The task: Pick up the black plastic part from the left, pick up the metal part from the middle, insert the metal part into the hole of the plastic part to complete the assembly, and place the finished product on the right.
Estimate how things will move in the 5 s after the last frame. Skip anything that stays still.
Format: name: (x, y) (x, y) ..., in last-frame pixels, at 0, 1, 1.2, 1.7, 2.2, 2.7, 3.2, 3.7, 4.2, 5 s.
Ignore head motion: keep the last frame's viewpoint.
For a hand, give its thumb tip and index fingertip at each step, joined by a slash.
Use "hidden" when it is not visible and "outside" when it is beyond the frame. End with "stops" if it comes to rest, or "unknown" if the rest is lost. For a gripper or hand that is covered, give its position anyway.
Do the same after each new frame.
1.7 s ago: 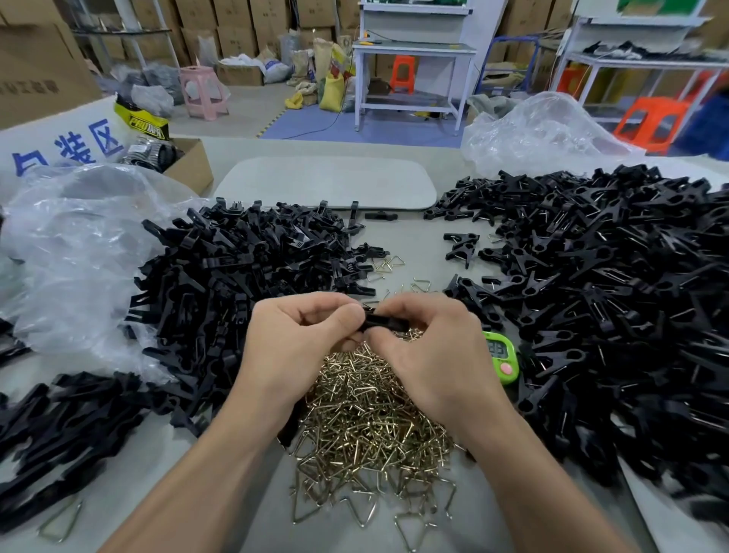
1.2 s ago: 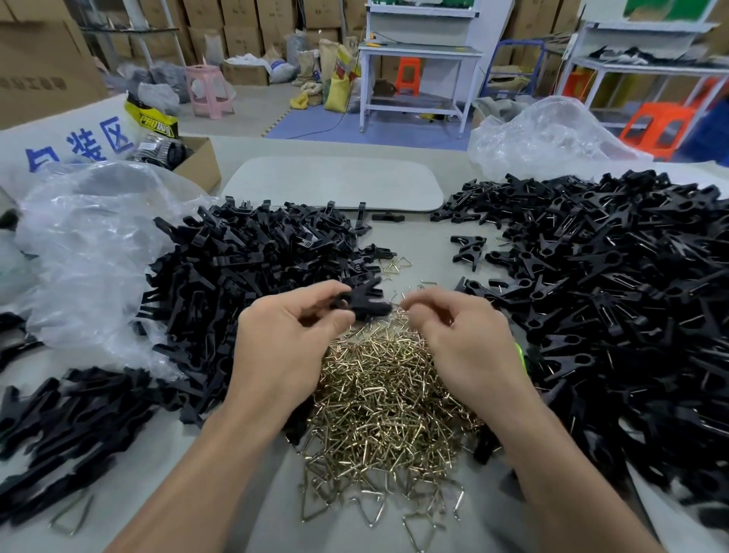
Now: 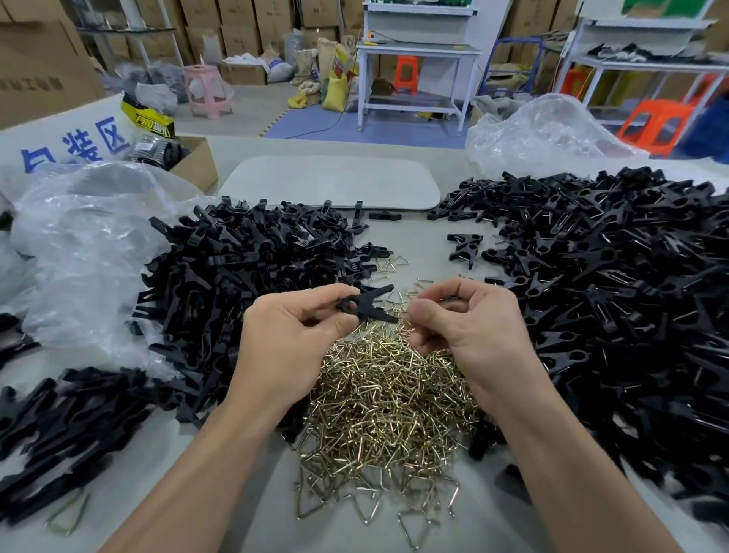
black plastic clamp: (367, 304) (383, 312) (387, 312) (418, 308) (557, 217) hidden hidden hidden hidden hidden
black plastic clamp half: hidden hidden hidden hidden hidden hidden (323, 325) (315, 319) (348, 342) (357, 327)
black plastic clamp half: hidden hidden hidden hidden hidden (340, 305) (370, 292) (392, 296) (406, 295) (382, 318)
left hand: (357, 318)/(359, 282) (378, 328)/(381, 290) (382, 329)/(388, 289) (322, 312)/(330, 263) (305, 307)/(334, 294) (320, 336)/(332, 328) (311, 335)/(330, 298) (333, 320)/(337, 302) (363, 313)/(353, 297) (365, 312)/(370, 308)
right hand: (403, 312)/(412, 304) (404, 293)/(358, 296) (402, 287)/(362, 296) (424, 281)/(400, 313) (589, 214)/(491, 216) (333, 313)/(338, 304) (369, 309)/(369, 295) (393, 313)/(392, 300) (401, 307)/(399, 284) (387, 311)/(392, 306)

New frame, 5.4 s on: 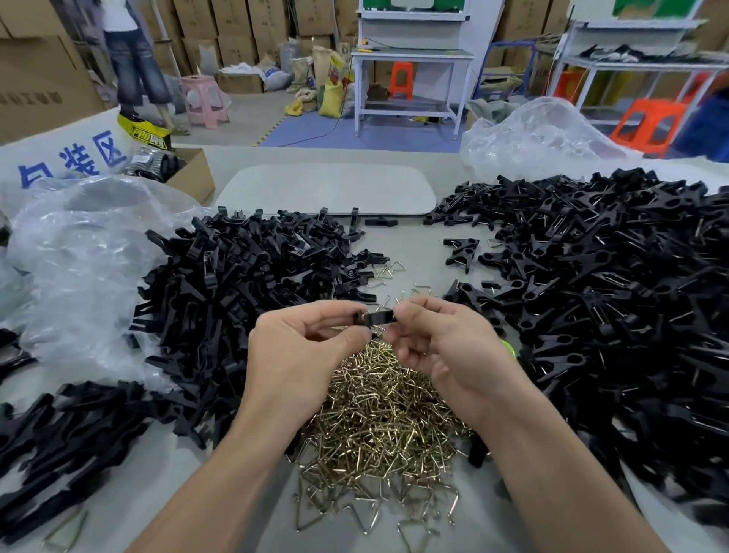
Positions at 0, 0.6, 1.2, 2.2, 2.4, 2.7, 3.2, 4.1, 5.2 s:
black plastic clamp half: (361, 319) (361, 316) (361, 326) (339, 289) (341, 289) (346, 294) (356, 303) (373, 325) (370, 322)
brass wire spring: hidden hidden hidden hidden (377, 331) (399, 314) (391, 317) (393, 329) (401, 326)
left hand: (371, 333)/(368, 299) (374, 325)/(374, 302) (360, 313)/(359, 311) (333, 304)/(323, 283) (334, 303)/(323, 283) (341, 307)/(330, 286) (350, 315)/(341, 285) (367, 337)/(370, 301) (365, 337)/(365, 300)
right hand: (392, 311)/(392, 319) (376, 307)/(370, 343) (363, 323)/(362, 335) (371, 347)/(374, 354) (378, 332)/(377, 342) (405, 309)/(399, 317) (390, 334)/(389, 331) (386, 334)/(395, 306) (398, 334)/(399, 306)

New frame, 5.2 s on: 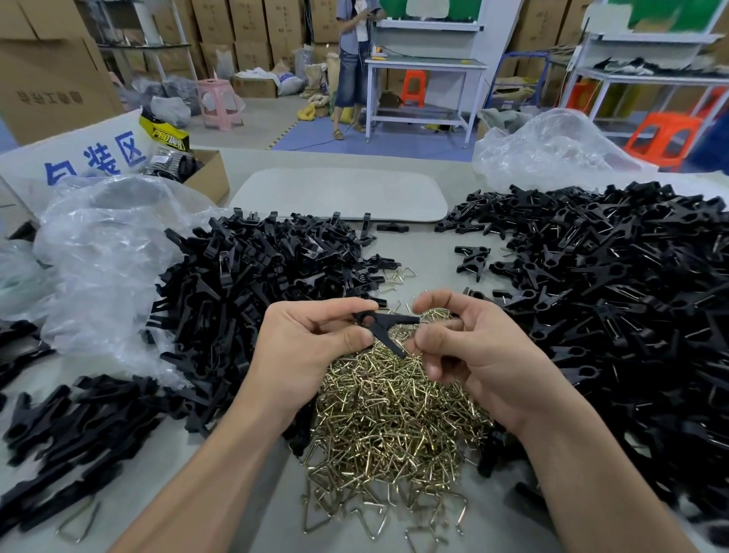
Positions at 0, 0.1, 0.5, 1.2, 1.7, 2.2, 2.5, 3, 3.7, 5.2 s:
black plastic clamp half: (383, 326) (382, 324) (384, 328) (393, 318) (418, 311) hidden hidden hidden hidden hidden
black plastic clamp half: hidden hidden hidden hidden hidden (339, 332) (323, 332) (350, 325) (371, 317) (376, 334)
black plastic clamp half: hidden hidden hidden hidden hidden (356, 339) (366, 338) (389, 305) (403, 311) (385, 334)
left hand: (377, 340)/(378, 303) (374, 339)/(376, 302) (380, 339)/(380, 296) (390, 334)/(385, 301) (324, 302)/(331, 276) (336, 341)/(350, 312) (336, 321)/(350, 304) (332, 320)/(360, 308) (352, 323)/(367, 319) (370, 348)/(383, 315)
right hand: (410, 339)/(411, 311) (406, 341)/(409, 312) (403, 340)/(405, 314) (394, 316)/(355, 321) (422, 309)/(387, 318) (360, 344)/(339, 327) (365, 336)/(357, 333) (404, 312)/(391, 341) (406, 328)/(404, 320) (379, 347)/(370, 344)

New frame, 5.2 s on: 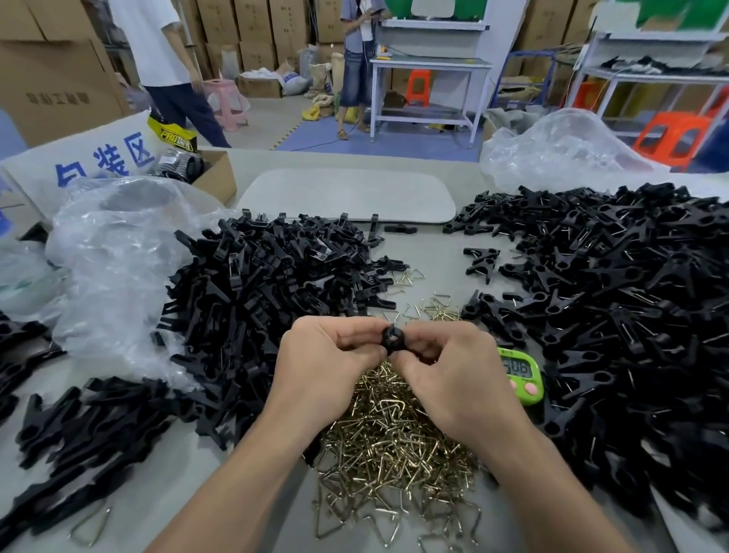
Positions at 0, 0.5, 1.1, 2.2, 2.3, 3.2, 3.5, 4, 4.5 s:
black plastic clamp half: (388, 339) (399, 340) (401, 330) (372, 311) (371, 311) (380, 318) (383, 320) (393, 321) (403, 325)
black plastic clamp half: (398, 339) (409, 348) hidden hidden hidden hidden hidden hidden hidden
brass wire spring: hidden hidden hidden (421, 327) (424, 328) (427, 336) (433, 323) (432, 316) (428, 327)
left hand: (382, 353)/(396, 320) (395, 347)/(406, 319) (392, 342)/(406, 307) (358, 309)/(362, 292) (358, 309)/(362, 294) (368, 319)/(372, 298) (371, 322)/(376, 297) (383, 329)/(388, 296) (394, 338)/(397, 303)
right hand: (391, 352)/(383, 349) (399, 350)/(399, 360) (396, 347)/(396, 347) (424, 325)/(420, 322) (431, 322)/(425, 328) (430, 345)/(428, 316) (427, 333)/(435, 332) (423, 327)/(446, 314) (422, 323)/(440, 318)

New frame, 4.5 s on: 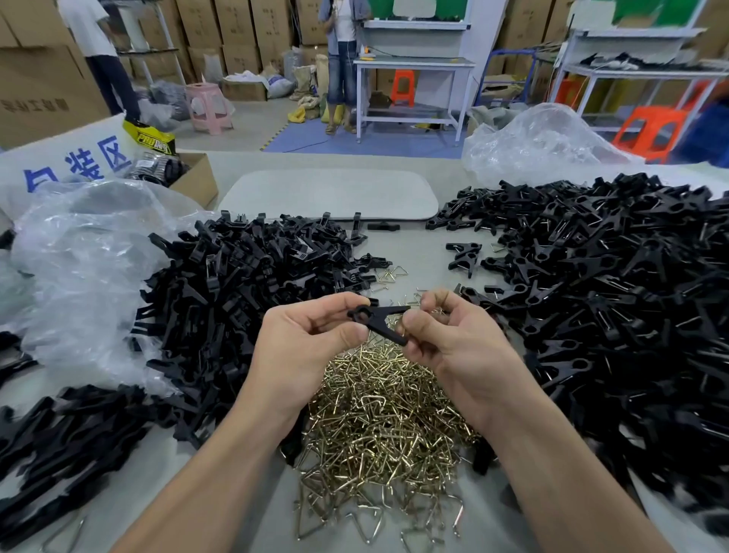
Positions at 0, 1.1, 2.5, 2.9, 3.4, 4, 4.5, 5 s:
black plastic clamp half: (379, 319) (384, 314) (432, 307) (606, 275) hidden hidden hidden hidden
black plastic clamp half: hidden hidden hidden hidden hidden (328, 337) (354, 311) (341, 309)
black plastic clamp half: hidden hidden hidden hidden (354, 302) (388, 357) (386, 316) (378, 336)
left hand: (372, 333)/(372, 298) (376, 333)/(371, 298) (327, 326)/(339, 286) (319, 315)/(284, 259) (305, 338)/(311, 314) (314, 354)/(333, 328) (355, 320)/(353, 312) (348, 321)/(357, 298)
right hand: (399, 317)/(418, 311) (389, 304)/(353, 314) (434, 308)/(415, 297) (372, 265)/(394, 252) (366, 302)/(355, 309) (379, 359)/(363, 355) (392, 331)/(396, 322) (376, 346)/(378, 325)

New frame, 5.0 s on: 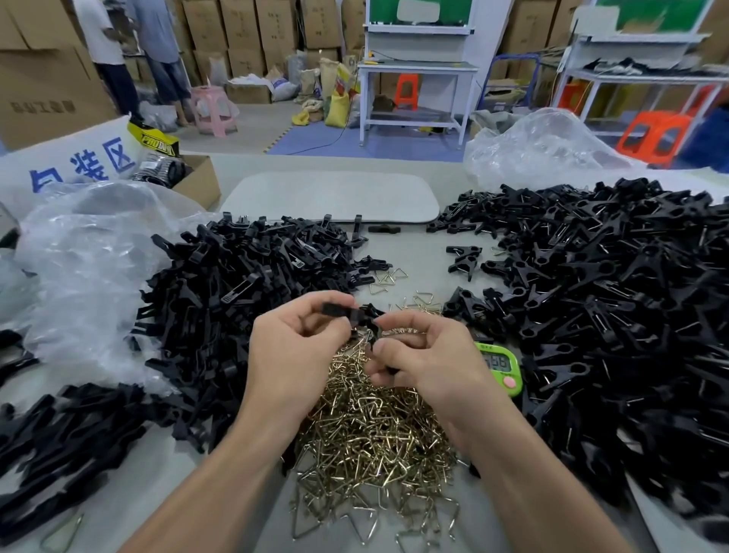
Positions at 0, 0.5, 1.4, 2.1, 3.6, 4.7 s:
black plastic clamp half: (339, 311) (353, 323) (372, 316) (367, 331) (378, 341) (369, 332)
black plastic clamp half: (376, 339) (373, 328) (387, 319) (379, 335) (396, 350) (386, 322)
left hand: (346, 323)/(355, 300) (365, 323)/(377, 320) (374, 342)/(379, 308) (373, 345)/(372, 319) (380, 349)/(381, 319) (370, 341)/(389, 317)
right hand: (374, 349)/(376, 328) (369, 353)/(367, 324) (378, 335)/(381, 317) (370, 351)/(370, 325) (371, 353)/(367, 336) (378, 343)/(387, 300)

